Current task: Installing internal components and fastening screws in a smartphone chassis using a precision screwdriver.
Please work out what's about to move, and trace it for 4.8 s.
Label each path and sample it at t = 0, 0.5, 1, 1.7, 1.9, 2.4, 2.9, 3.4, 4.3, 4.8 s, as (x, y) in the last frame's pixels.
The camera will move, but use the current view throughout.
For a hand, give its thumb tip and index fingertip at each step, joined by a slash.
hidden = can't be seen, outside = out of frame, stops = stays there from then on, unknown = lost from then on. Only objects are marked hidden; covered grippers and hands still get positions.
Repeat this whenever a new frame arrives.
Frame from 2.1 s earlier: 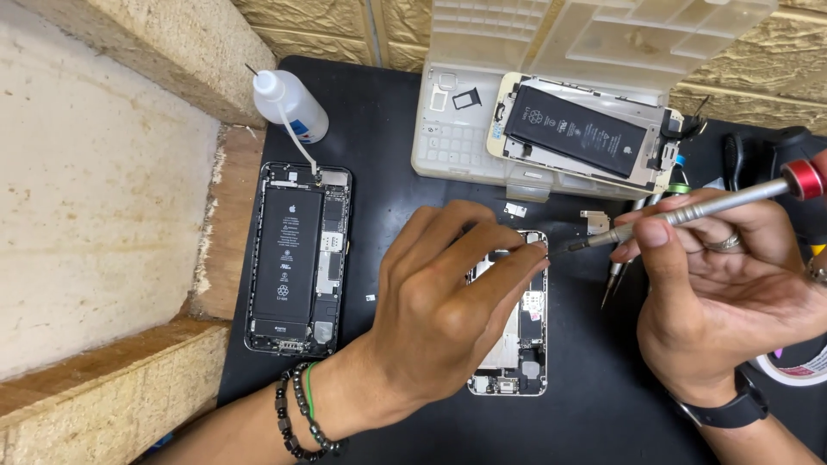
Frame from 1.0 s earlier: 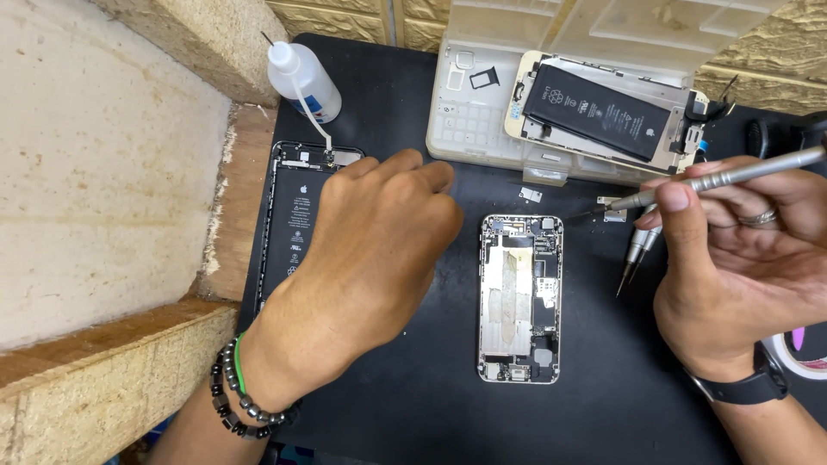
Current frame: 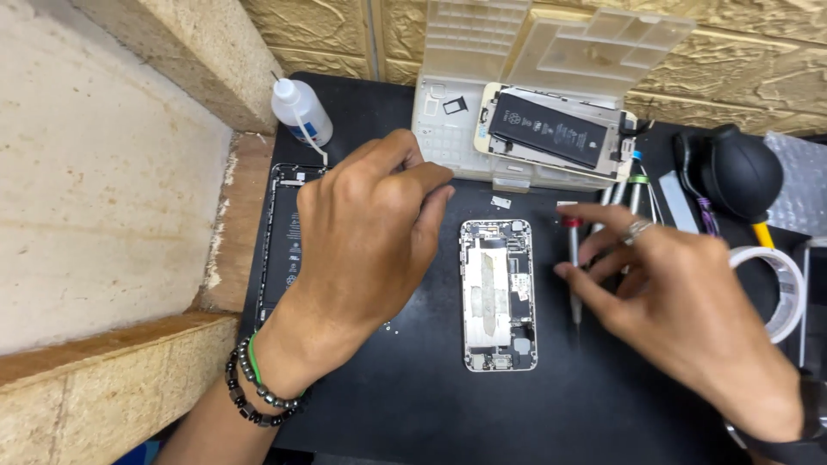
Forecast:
red-capped precision screwdriver: (574, 265) (546, 278) stops
green-capped precision screwdriver: (634, 200) (634, 200) (634, 222) (624, 139) (570, 132) (530, 157) (574, 140) (608, 161) stops
left hand: (443, 189)/(439, 184) (458, 198)/(450, 189) (463, 167)/(460, 174) (493, 129)/(498, 135) (497, 118)/(509, 105) (434, 129)/(446, 133) (465, 173)/(479, 172) (523, 231)/(504, 196) (505, 215)/(498, 215) (502, 210)/(501, 209)
right hand: (565, 283)/(557, 218) (584, 268)/(601, 210) (629, 233)/(650, 170) (589, 155)/(698, 79) (551, 144)/(633, 78) (518, 170)/(580, 117) (558, 146)/(635, 96) (596, 169)/(694, 125) stops

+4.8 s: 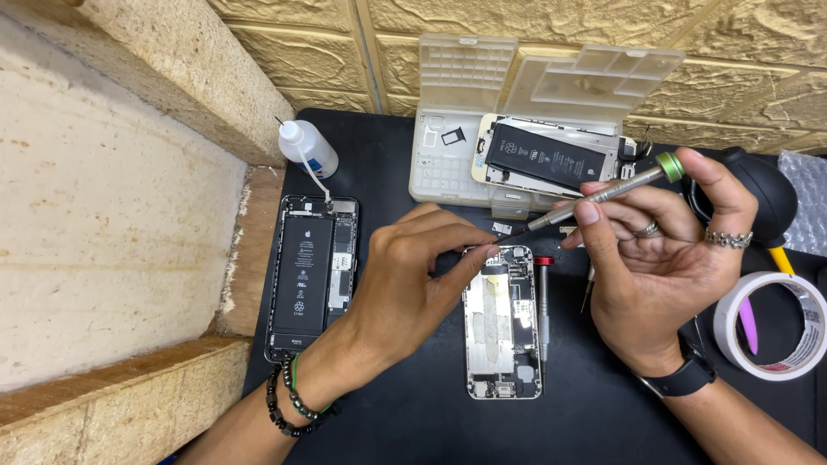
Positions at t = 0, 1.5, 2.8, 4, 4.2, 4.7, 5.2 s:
green-capped precision screwdriver: (598, 199) (582, 231) (550, 247) (536, 252) (535, 254) (540, 253) (545, 251)
left hand: (497, 249)/(497, 247) (473, 272)/(470, 279) (470, 277)/(466, 282) (472, 272)/(465, 283) (475, 271)/(467, 280) (474, 268)/(467, 279) (466, 271)/(463, 285)
right hand: (588, 203)/(685, 165) (559, 233)/(638, 204) (529, 253)/(597, 237) (527, 259)/(574, 233) (517, 262)/(561, 239) (522, 252)/(567, 241) (539, 256)/(582, 239)

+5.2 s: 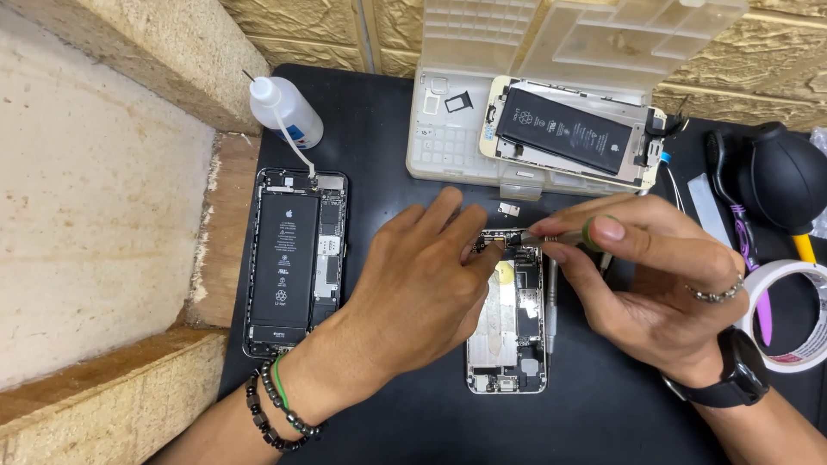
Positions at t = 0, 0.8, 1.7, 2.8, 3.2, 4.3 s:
green-capped precision screwdriver: (562, 238) (557, 230) (607, 217) (675, 215) (671, 213) (668, 179)
left hand: (467, 256)/(464, 272) (476, 249)/(469, 266) (476, 256)/(471, 271) (485, 261)/(514, 251) (486, 262)/(496, 262) (444, 228)/(468, 246)
right hand: (552, 242)/(610, 226) (555, 234)/(602, 209) (583, 216)/(682, 196) (681, 193)/(684, 208) (679, 188)/(682, 159) (605, 233)/(670, 237)

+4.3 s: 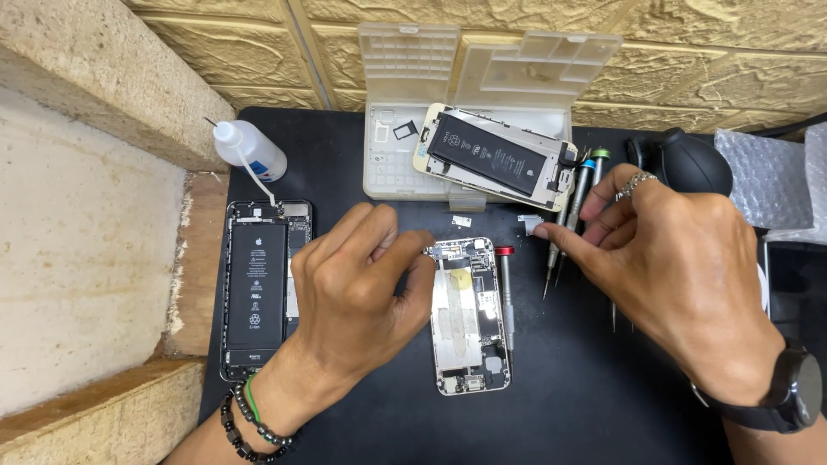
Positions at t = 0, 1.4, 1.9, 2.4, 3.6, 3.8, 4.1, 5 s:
red-capped precision screwdriver: (507, 298) (508, 295) (522, 235) (522, 222) (542, 243) (551, 247) (557, 239) (433, 238)
left hand: (395, 240)/(416, 254) (310, 212)/(361, 228) (304, 226)/(357, 232) (323, 223)/(373, 227) (488, 335)/(492, 323) (583, 302)/(579, 287) (370, 329)/(444, 281) (288, 226)/(306, 213)
right hand: (545, 235)/(600, 233) (525, 284)/(496, 252) (527, 224)/(556, 188) (512, 227)/(545, 182) (532, 237)/(580, 224) (536, 244)/(591, 229) (543, 238)/(598, 221) (427, 242)/(472, 202)

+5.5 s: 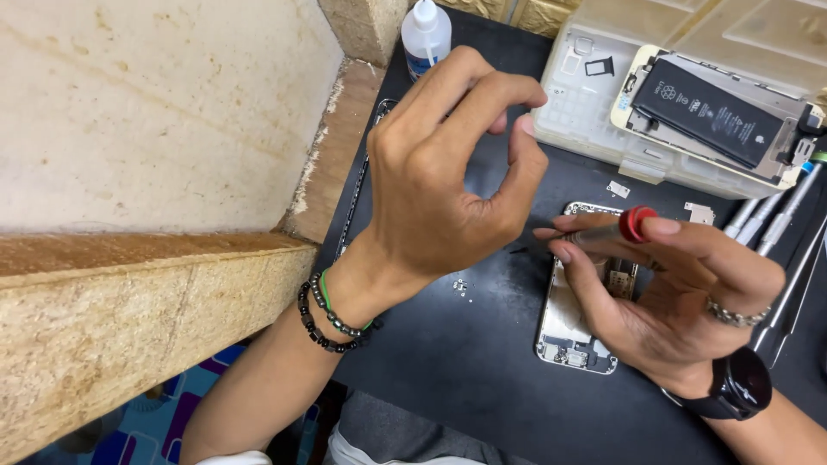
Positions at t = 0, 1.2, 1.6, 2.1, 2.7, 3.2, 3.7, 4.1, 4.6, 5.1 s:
red-capped precision screwdriver: (588, 234) (747, 277) (734, 278) (745, 273) (744, 272) (743, 271) (745, 270) (739, 272) (750, 266) (778, 226)
small narrow metal bracket: (468, 248) (468, 248) (468, 248) (468, 248) (475, 248) hidden hidden hidden (629, 185) hidden
left hand: (518, 113)/(536, 110) (453, 287)/(456, 269) (436, 277)/(467, 270) (416, 250)/(463, 236) (419, 227)/(472, 236) (455, 216)/(460, 233) (487, 217)/(471, 230) (613, 191)/(604, 207) (628, 185)/(627, 191) (620, 199)/(657, 184)
right hand: (561, 244)/(648, 210) (719, 259)/(708, 295) (700, 261)/(708, 292) (707, 255)/(716, 290) (698, 252)/(704, 299) (698, 252)/(706, 294) (708, 253)/outside (703, 253)/(779, 261) (722, 256)/outside (778, 233)/(793, 193)

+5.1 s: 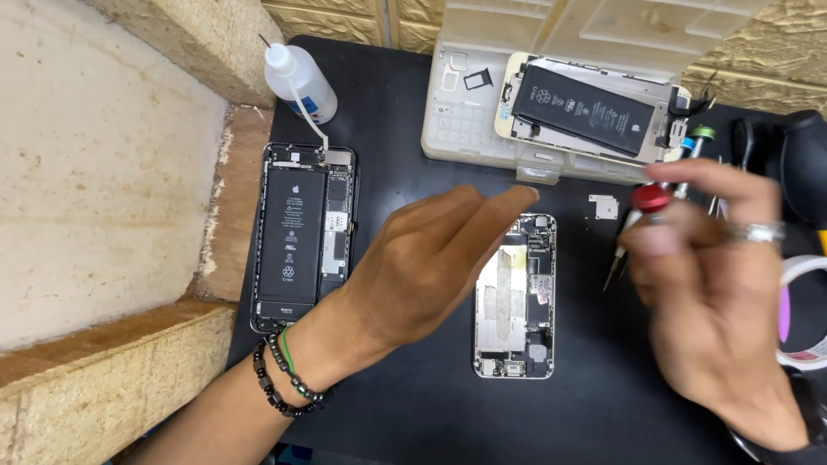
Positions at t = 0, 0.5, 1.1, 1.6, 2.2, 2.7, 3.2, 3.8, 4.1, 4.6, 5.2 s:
red-capped precision screwdriver: (653, 217) (593, 209) (602, 203) (595, 214) (584, 219) (545, 255) (548, 249) (572, 232) (527, 272) (590, 207) (636, 168)
small narrow metal bracket: hidden hidden (523, 203) (518, 211) (513, 219) stops
left hand: (504, 215)/(528, 199) (512, 205)/(534, 185) (524, 235)/(553, 195) (504, 201)/(532, 177) (499, 206)/(514, 189) (501, 214)/(511, 192) (493, 213)/(509, 195) (473, 229)/(446, 240) (455, 224)/(449, 236) (467, 246)/(461, 274) (462, 251)/(484, 278)
right hand: (652, 225)/(660, 183) (534, 217)/(566, 225) (543, 190)/(531, 195) (534, 206)/(548, 209) (525, 214)/(561, 251) (525, 234)/(523, 213) (529, 227)/(525, 213) (535, 215)/(534, 209) (509, 268)/(503, 250) (545, 214)/(555, 217) (623, 175)/(605, 155)

